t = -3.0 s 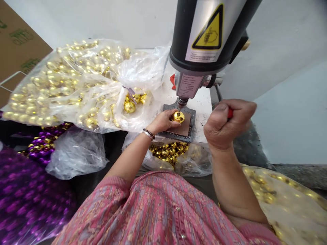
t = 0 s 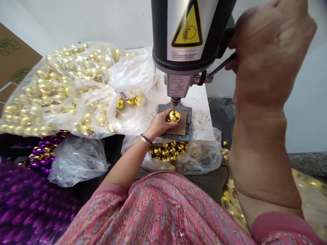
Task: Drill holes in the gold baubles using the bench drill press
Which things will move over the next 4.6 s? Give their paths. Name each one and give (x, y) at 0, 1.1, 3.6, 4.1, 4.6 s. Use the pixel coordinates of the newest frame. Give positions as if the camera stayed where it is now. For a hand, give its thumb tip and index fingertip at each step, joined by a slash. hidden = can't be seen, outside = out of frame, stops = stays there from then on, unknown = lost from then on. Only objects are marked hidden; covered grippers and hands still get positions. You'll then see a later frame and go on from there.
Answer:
drill press feed lever with red grip: hidden (214, 114) hidden hidden (230, 44)
left hand: (175, 124)/(174, 111) (176, 124)/(176, 112) (170, 122)/(167, 112) (175, 118)/(168, 109) (174, 124)/(172, 111)

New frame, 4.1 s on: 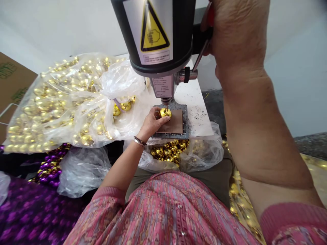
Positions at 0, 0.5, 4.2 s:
drill press feed lever with red grip: hidden (208, 39) (212, 49)
left hand: (171, 118)/(163, 110) (171, 124)/(168, 110) (172, 124)/(171, 113)

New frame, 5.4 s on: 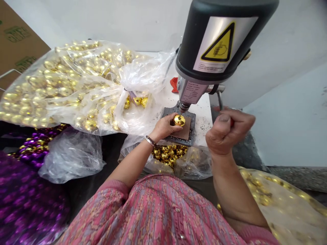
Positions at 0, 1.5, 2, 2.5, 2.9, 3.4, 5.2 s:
drill press feed lever with red grip: (223, 113) (250, 63) (246, 79) (241, 96) (236, 111) (224, 121) (248, 61)
gold bauble: hidden (164, 115) (173, 119) (178, 121) (178, 121) (179, 121) hidden
gold bauble: hidden (139, 100) (139, 100) (139, 100) (139, 100) (139, 100) (172, 118)
left hand: (179, 129)/(180, 117) (165, 115)/(164, 116) (176, 124)/(173, 117) (177, 128)/(178, 115) (177, 129)/(178, 116) (177, 129)/(178, 115) (174, 120)/(173, 118)
right hand: (220, 118)/(216, 116) (264, 23)/(257, 42) unknown

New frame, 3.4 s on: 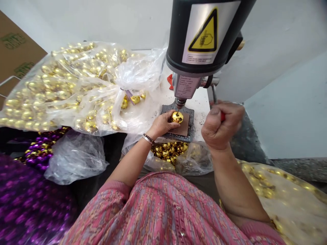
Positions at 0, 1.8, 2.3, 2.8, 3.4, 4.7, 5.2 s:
drill press feed lever with red grip: (220, 114) (243, 51) (241, 45) (238, 69) (234, 101) (263, 66) (257, 76)
gold bauble: (135, 99) (168, 115) (174, 114) (176, 118) (177, 118) (173, 130) hidden
left hand: (176, 125)/(177, 112) (172, 117)/(171, 115) (176, 120)/(173, 115) (176, 125)/(175, 112) (176, 125)/(176, 112) (174, 139)/(175, 127) unknown
right hand: (214, 112)/(209, 110) outside/(257, 26) outside/(257, 15) unknown

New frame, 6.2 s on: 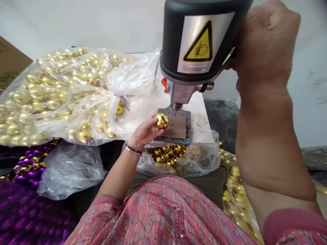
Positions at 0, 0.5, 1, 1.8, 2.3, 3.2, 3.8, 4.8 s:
drill press feed lever with red grip: (233, 53) (232, 51) (232, 51) (227, 112) (223, 117) (263, 62) (262, 68) (230, 59)
gold bauble: (161, 121) (167, 120) (174, 121) (175, 121) (175, 121) hidden hidden hidden
gold bauble: hidden hidden hidden hidden hidden hidden (132, 110) (170, 120)
left hand: (160, 115)/(162, 115) (172, 122)/(169, 119) (174, 128)/(175, 115) (176, 128)/(176, 117) (176, 128)/(175, 118) (156, 121)/(155, 117) (141, 105)/(136, 106) (171, 125)/(169, 117)
right hand: (233, 15)/(250, 31) outside/(250, 27) outside/(248, 29) (216, 103)/(213, 104) (213, 111)/(209, 110) (240, 45)/(242, 62) (246, 50)/(251, 70) (259, 12)/(239, 40)

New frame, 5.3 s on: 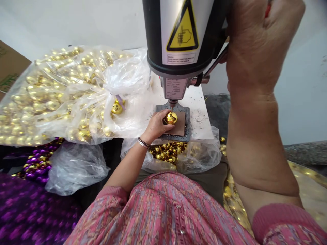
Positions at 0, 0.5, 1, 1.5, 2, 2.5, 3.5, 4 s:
drill press feed lever with red grip: (226, 48) (244, 76) (223, 109) (222, 109) (265, 39) (262, 51) (254, 58) (222, 52)
gold bauble: (172, 118) (173, 118) (173, 118) (174, 118) (170, 143) hidden hidden hidden
gold bauble: (117, 108) (117, 108) (117, 108) (117, 108) (117, 108) (130, 111) (161, 120) (166, 118)
left hand: (170, 125)/(172, 112) (172, 125)/(173, 110) (172, 126)/(173, 111) (173, 125)/(173, 112) (169, 151)/(172, 137) unknown
right hand: outside/(241, 8) (229, 63)/(219, 75) (207, 101)/(209, 102) (212, 100)/(209, 101) (249, 25)/(240, 44) (246, 32)/(240, 52) (239, 45)/(246, 61) outside/(257, 6)

